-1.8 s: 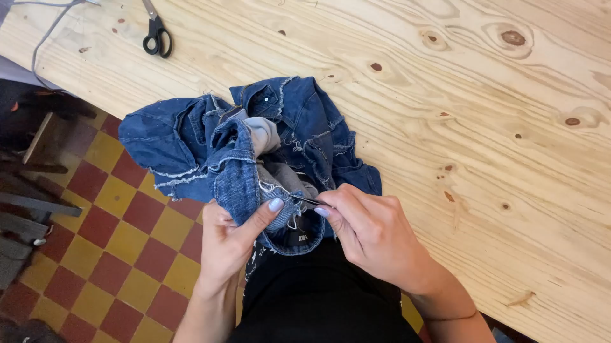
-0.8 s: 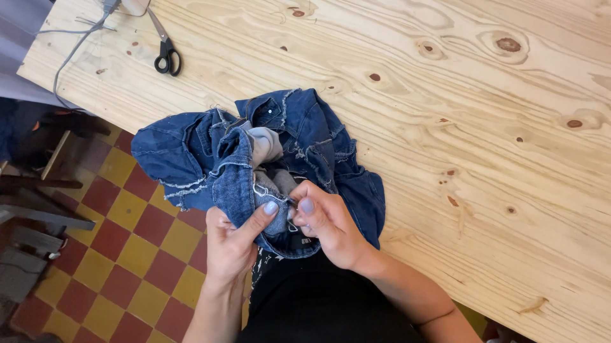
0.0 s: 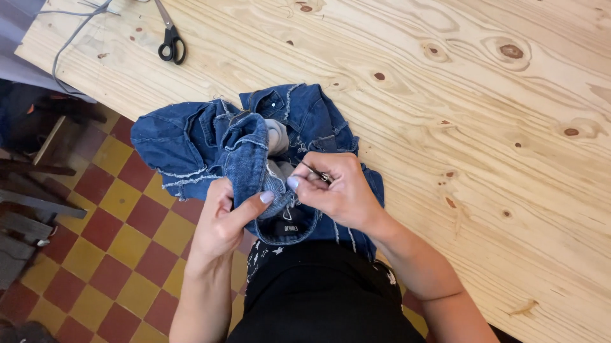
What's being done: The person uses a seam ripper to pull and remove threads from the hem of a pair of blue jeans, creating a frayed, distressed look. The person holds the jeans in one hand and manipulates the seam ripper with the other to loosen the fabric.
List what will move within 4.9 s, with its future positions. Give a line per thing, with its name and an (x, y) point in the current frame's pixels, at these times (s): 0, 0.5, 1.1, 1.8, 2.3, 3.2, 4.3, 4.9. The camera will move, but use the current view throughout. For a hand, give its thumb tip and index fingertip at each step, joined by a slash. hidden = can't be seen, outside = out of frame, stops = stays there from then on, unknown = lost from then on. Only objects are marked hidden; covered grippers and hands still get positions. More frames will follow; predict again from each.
frayed blue denim jeans: (258, 160) (258, 156) (255, 156) (253, 152) (252, 152) (247, 153) (245, 156) (243, 159)
small black thread snips: (319, 174) (314, 159) (314, 158) (320, 143) (318, 155) (299, 187) (295, 199) (301, 191)
left hand: (268, 194)/(262, 201) (272, 188)/(271, 189) (268, 173)/(260, 181) (275, 174)/(272, 163) (244, 154)/(255, 177) (244, 176)/(237, 212) (253, 180)/(263, 206) (274, 194)/(266, 205)
right hand: (290, 184)/(297, 191) (285, 175)/(286, 172) (286, 165)/(291, 168) (292, 160)/(307, 166) (291, 172)/(300, 175) (303, 196)/(304, 188) (290, 196)/(290, 199) (276, 186)/(282, 199)

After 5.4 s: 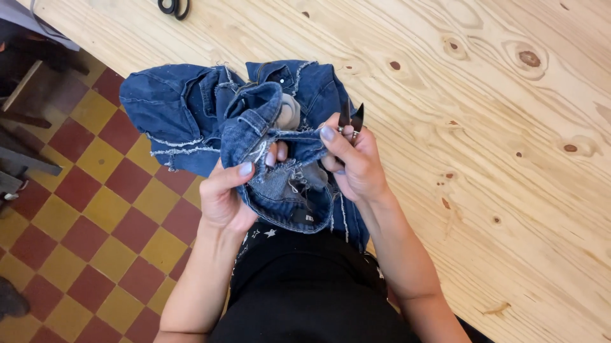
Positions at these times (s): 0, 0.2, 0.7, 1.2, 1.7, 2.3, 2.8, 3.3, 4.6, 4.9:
frayed blue denim jeans: (255, 138) (255, 138) (249, 138) (246, 145) (240, 144) (241, 141) (244, 144) stops
small black thread snips: (347, 130) (323, 141) (281, 159) (292, 146) (326, 128) (316, 130) (301, 158) (310, 159) (313, 162) (311, 153)
left hand: (258, 167)/(264, 144) (266, 173)/(264, 173) (243, 154)/(233, 156) (242, 157)/(246, 150) (273, 166)/(258, 139) (277, 151)/(255, 130) (287, 155)/(257, 139) (283, 159)/(255, 138) (291, 164)/(267, 143) (287, 156)/(266, 139)
right hand: (324, 129)/(324, 138) (300, 149)/(294, 142) (258, 167)/(271, 169) (266, 167)/(268, 157) (297, 151)/(297, 129) (324, 139)/(321, 130) (310, 160)/(303, 162) (302, 159)/(301, 161) (290, 162)/(306, 178) (279, 158)/(295, 159)

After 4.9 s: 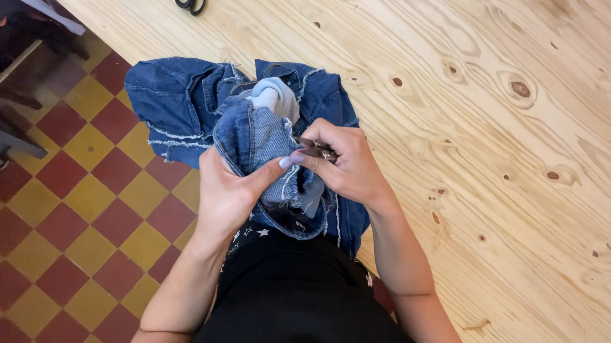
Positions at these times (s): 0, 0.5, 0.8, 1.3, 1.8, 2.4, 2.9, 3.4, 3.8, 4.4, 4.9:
small black thread snips: (320, 151) (341, 140) (337, 145) (321, 158) (315, 157) (310, 155) (328, 153) (344, 145) (334, 156) (330, 167) (322, 143)
left hand: (298, 150)/(278, 133) (278, 157)/(277, 140) (299, 165)/(291, 155) (301, 151)/(298, 149) (297, 153)/(294, 152) (300, 161)/(295, 160) (286, 154)/(282, 153) (280, 157)/(273, 130) (285, 165)/(277, 144) (282, 168)/(277, 149) (286, 163)/(279, 138)
right hand: (289, 152)/(304, 155) (312, 144)/(322, 155) (306, 148)/(318, 159) (324, 164)/(323, 168) (313, 158)/(310, 162) (312, 153)/(309, 174) (294, 152)/(300, 159) (309, 143)/(314, 153) (298, 163)/(302, 168) (297, 163)/(303, 158) (305, 151)/(305, 145)

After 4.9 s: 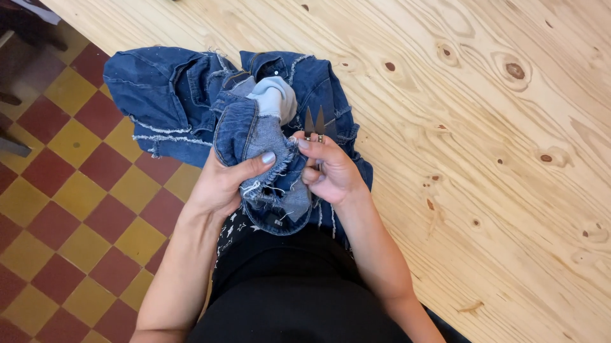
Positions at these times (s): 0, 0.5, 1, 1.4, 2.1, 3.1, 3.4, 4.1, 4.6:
small black thread snips: (314, 135) (327, 155) (318, 155) (305, 146) (305, 147) (334, 112) (321, 123) (339, 114) (350, 144)
left hand: (276, 158)/(268, 133) (282, 148)/(277, 131) (276, 151)/(274, 137) (276, 149)/(274, 137) (257, 140)/(248, 126) (235, 88)/(242, 82) (222, 83)/(234, 82) (304, 172)/(294, 145) (281, 161)/(267, 130)
right hand: (297, 144)/(296, 138) (324, 157)/(316, 162) (311, 151)/(306, 157) (312, 142)/(300, 162) (280, 147)/(278, 141) (314, 102)/(315, 106) (313, 134)/(317, 120) (313, 118)/(315, 112) (337, 145)/(332, 128)

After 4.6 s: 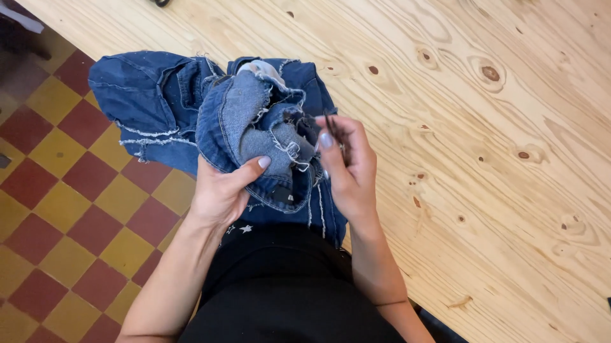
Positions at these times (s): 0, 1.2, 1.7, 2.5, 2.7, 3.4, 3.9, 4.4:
frayed blue denim jeans: (239, 133) (260, 143) (217, 102) (164, 87) (147, 81) (146, 72) (144, 73) (158, 68)
small black thread snips: (336, 136) (335, 133) (301, 108) (221, 114) (182, 122) (167, 119) (193, 117) (187, 108)
left hand: (270, 154)/(256, 125) (251, 112)/(255, 97) (252, 130)/(258, 122) (148, 104)/(160, 114) (121, 76)/(136, 110) (121, 71)/(134, 93) (133, 83)/(146, 92) (156, 79)/(158, 87)
right hand: (324, 136)/(319, 121) (306, 127)/(300, 126) (263, 109)/(259, 107) (186, 102)/(179, 113) (168, 137)/(188, 135) (142, 110)/(158, 108) (146, 103)/(164, 98) (188, 88)/(166, 81)

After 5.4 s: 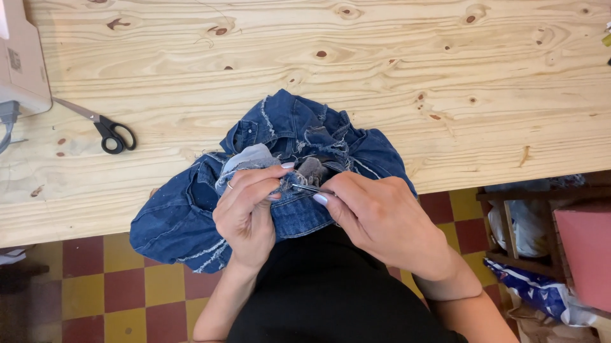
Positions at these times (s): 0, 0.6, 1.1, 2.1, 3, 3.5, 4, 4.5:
small black thread snips: (315, 191) (307, 191) (313, 181) (324, 162) (346, 176) (324, 197) (327, 198) hidden
left hand: (274, 180)/(289, 187) (278, 187)/(291, 192) (276, 191)/(292, 196) (314, 197)/(307, 194) (297, 189)/(300, 198) (283, 189)/(298, 196) (287, 190)/(296, 198) (295, 190)/(302, 201)
right hand: (325, 192)/(325, 197) (315, 195)/(317, 201) (314, 188)/(316, 206) (307, 184)/(318, 187) (353, 183)/(346, 180) (338, 203)/(346, 203) (324, 210)/(327, 198) (315, 196)/(326, 216)

